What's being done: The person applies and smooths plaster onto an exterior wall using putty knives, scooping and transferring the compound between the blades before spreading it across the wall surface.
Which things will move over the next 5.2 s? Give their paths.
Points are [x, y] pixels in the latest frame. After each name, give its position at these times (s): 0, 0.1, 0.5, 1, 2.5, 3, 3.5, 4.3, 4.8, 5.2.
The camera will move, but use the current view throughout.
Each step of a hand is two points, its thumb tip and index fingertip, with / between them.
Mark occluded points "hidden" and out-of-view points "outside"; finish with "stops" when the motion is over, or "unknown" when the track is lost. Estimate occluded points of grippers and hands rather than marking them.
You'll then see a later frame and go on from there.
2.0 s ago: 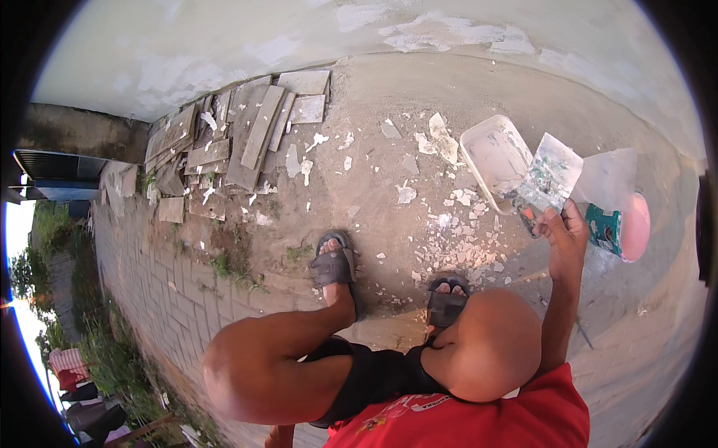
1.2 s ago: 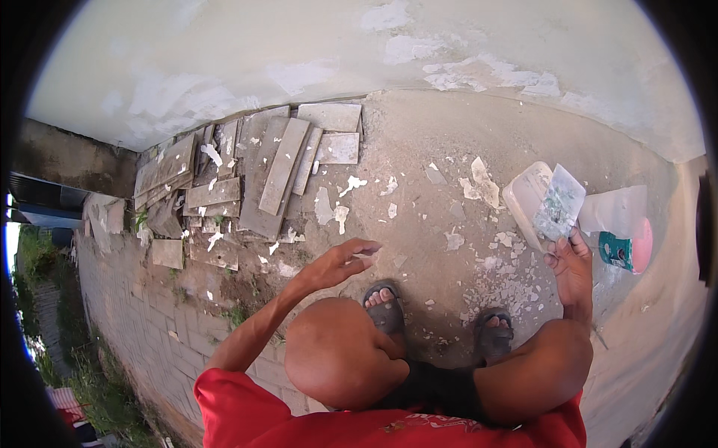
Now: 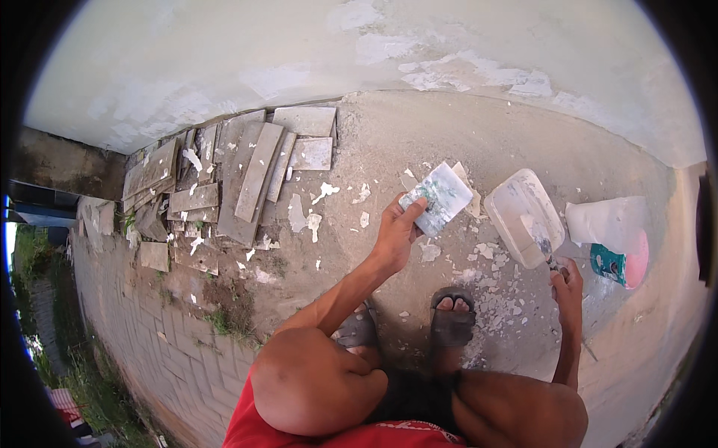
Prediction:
flat rectangular scraper blade with green stains: [438, 199] [440, 201] [481, 211] [463, 200] [351, 238] [343, 245] [328, 246] [325, 252] [328, 256] [331, 255]
putty knife with black and orange handle: [546, 250] [548, 247] [552, 222] [537, 218] [483, 119] [422, 104] [473, 105] [469, 96] [448, 64] [462, 98]
left hand: [419, 198]/[424, 194] [428, 199]/[432, 196] [462, 197]/[469, 202] [445, 196]/[446, 186] [332, 239]/[335, 228] [323, 246]/[324, 242] [308, 247]/[311, 248] [305, 256]/[309, 252] stops
right hand: [553, 274]/[553, 263] [557, 270]/[556, 258] [557, 253]/[568, 231] [551, 240]/[553, 228] [502, 142]/[503, 127] [436, 120]/[438, 115] [478, 120]/[480, 115] [487, 101]/[487, 95] [468, 64]/[471, 67] [482, 114]/[483, 108]

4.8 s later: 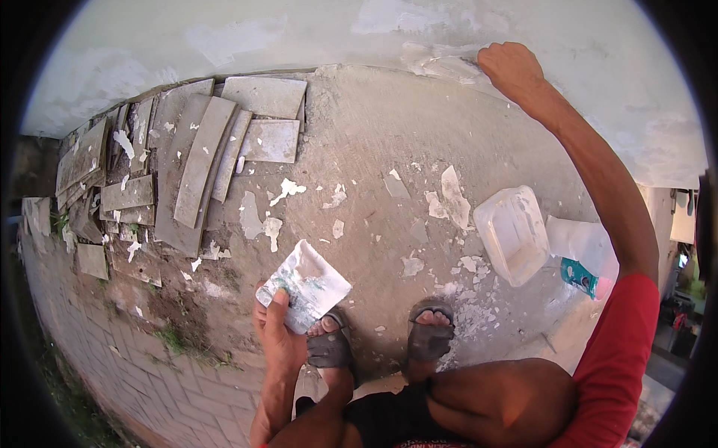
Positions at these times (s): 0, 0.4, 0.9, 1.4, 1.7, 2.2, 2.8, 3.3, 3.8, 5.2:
flat rectangular scraper blade with green stains: [304, 286] [307, 284] [307, 288] [303, 289] [308, 289] [300, 291] [315, 279] [366, 226] [307, 221] [113, 308]
putty knife with black and orange handle: [467, 54] [475, 97] [451, 86] [514, 105] [465, 82] [476, 99] [582, 130] [474, 231] [509, 207] [479, 90]
left hand: [280, 296]/[283, 279] [282, 289]/[284, 280] [284, 295]/[286, 281] [279, 299]/[281, 282] [285, 298]/[287, 281] [278, 300]/[281, 285] [292, 283]/[295, 269] [345, 234]/[348, 221] [280, 236]/[284, 210] [83, 351]/[91, 306]
right hand: [492, 61]/[493, 65] [496, 121]/[496, 113] [464, 109]/[467, 104] [528, 125]/[529, 119] [493, 93]/[494, 89] [498, 124]/[499, 112] [587, 149]/[592, 147] [500, 276]/[497, 232] [527, 239]/[517, 208] [471, 100]/[474, 84]

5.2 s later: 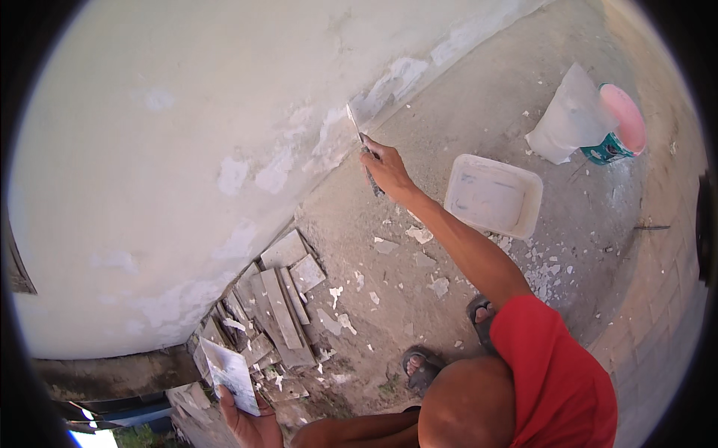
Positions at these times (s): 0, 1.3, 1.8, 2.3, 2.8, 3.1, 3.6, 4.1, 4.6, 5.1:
flat rectangular scraper blade with green stains: [231, 377] [237, 372] [236, 371] [242, 374] [240, 370] [238, 371] [241, 367] [239, 363] [242, 346] [231, 312]
putty knife with black and orange handle: [362, 141] [404, 116] [350, 141] [335, 131] [362, 74] [328, 133] [336, 131] [399, 85] [437, 70] [362, 133]
left hand: [220, 395]/[222, 378] [227, 395]/[230, 369] [228, 395]/[229, 367] [224, 391]/[227, 373] [224, 386]/[226, 371] [223, 388]/[225, 371] [223, 385]/[227, 368] [232, 376]/[234, 358] [240, 361]/[238, 345] [213, 341]/[216, 319]
right hand: [362, 156]/[360, 139] [405, 107]/[404, 116] [352, 145]/[346, 141] [332, 144]/[327, 142] [345, 95]/[363, 69] [323, 147]/[338, 113] [333, 149]/[342, 118] [400, 103]/[396, 85] [446, 80]/[442, 67] [373, 136]/[365, 121]

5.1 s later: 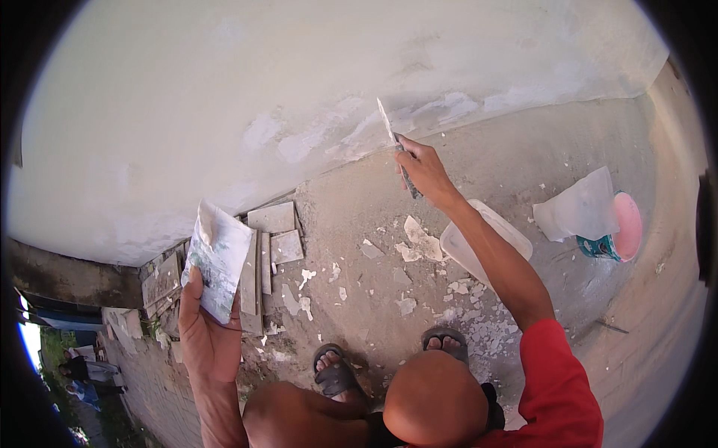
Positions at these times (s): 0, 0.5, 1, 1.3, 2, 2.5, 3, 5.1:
flat rectangular scraper blade with green stains: [217, 260] [189, 310] [186, 297] [183, 290] [184, 283] [186, 285] [194, 280] [187, 275]
putty knife with black and orange handle: [396, 143] [404, 142] [364, 177] [326, 182] [274, 182] [287, 174] [280, 184] [316, 215]
left hand: [189, 282]/[198, 262] [165, 322]/[175, 306] [171, 308]/[179, 291] [173, 306]/[181, 289] [174, 296]/[184, 280] [176, 298]/[185, 281] [181, 294]/[190, 277] [170, 292]/[179, 273]
right hand: [405, 151]/[402, 133] [402, 152]/[406, 144] [355, 187]/[370, 167] [313, 192]/[338, 174] [261, 194]/[286, 175] [273, 181]/[287, 166] [268, 195]/[290, 175] [314, 225]/[317, 209]

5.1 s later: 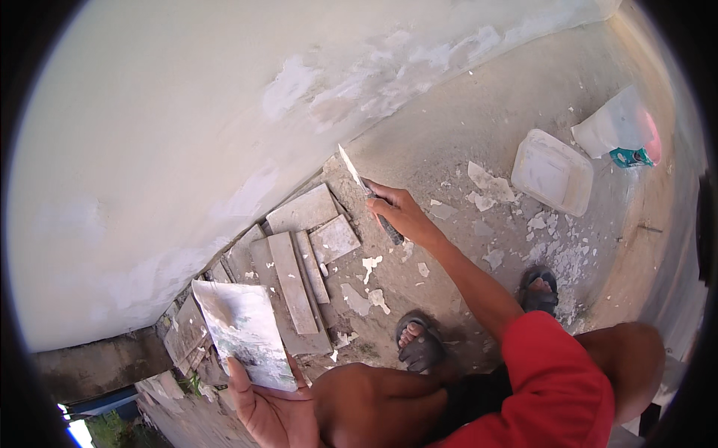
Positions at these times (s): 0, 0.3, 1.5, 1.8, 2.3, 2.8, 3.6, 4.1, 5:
flat rectangular scraper blade with green stains: [243, 334] [282, 250] [221, 424] [238, 395] [241, 380] [244, 377] [250, 372] [242, 371] [235, 371]
putty knife with black and orange handle: [367, 190] [416, 182] [300, 252] [245, 235] [253, 200] [304, 143] [253, 213] [294, 166] [408, 120]
left hand: [227, 370]/[229, 335] [256, 283]/[264, 258] outside/[219, 433] [233, 431]/[221, 407] [238, 412]/[227, 384] unknown
right hand: [371, 202]/[363, 183] [431, 207]/[411, 178] [310, 251]/[311, 259] [250, 225]/[246, 237] [257, 187]/[253, 196] [320, 131]/[310, 139] [257, 199]/[255, 208] [304, 153]/[296, 164] [422, 115]/[407, 121]

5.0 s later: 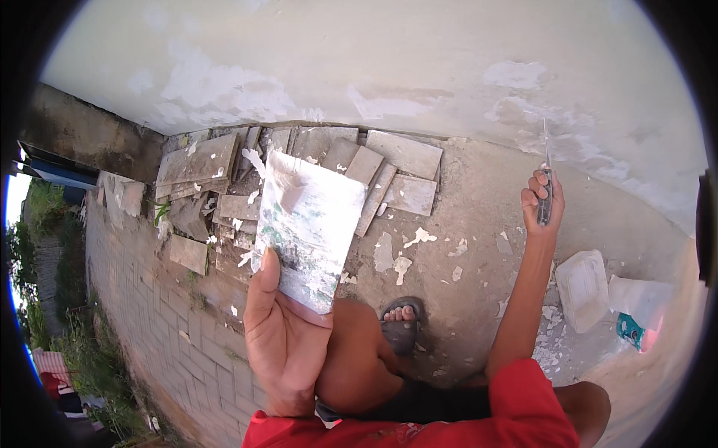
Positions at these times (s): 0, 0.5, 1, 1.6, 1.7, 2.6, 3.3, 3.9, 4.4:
flat rectangular scraper blade with green stains: [307, 230] [353, 190] [373, 231] [332, 223] [325, 222] [220, 191] [164, 229] hidden hidden
putty knife with black and orange handle: [546, 168] [447, 247] [492, 241] [454, 212] [458, 202] [407, 172] [377, 166] [311, 157] [286, 154]
left hand: [254, 264]/[270, 231] [329, 207]/[335, 184] [356, 252]/[358, 241] [304, 222]/[313, 213] [299, 221]/[307, 213] [198, 199]/[200, 188] [138, 209]/[141, 195] unknown
right hand: [556, 174]/[546, 168] [474, 260]/[458, 274] [509, 261]/[483, 267] [465, 235]/[456, 206] [466, 228]/[458, 197] [416, 176]/[418, 169] [378, 174]/[386, 171] [308, 156]/[320, 162] [283, 152]/[286, 158]

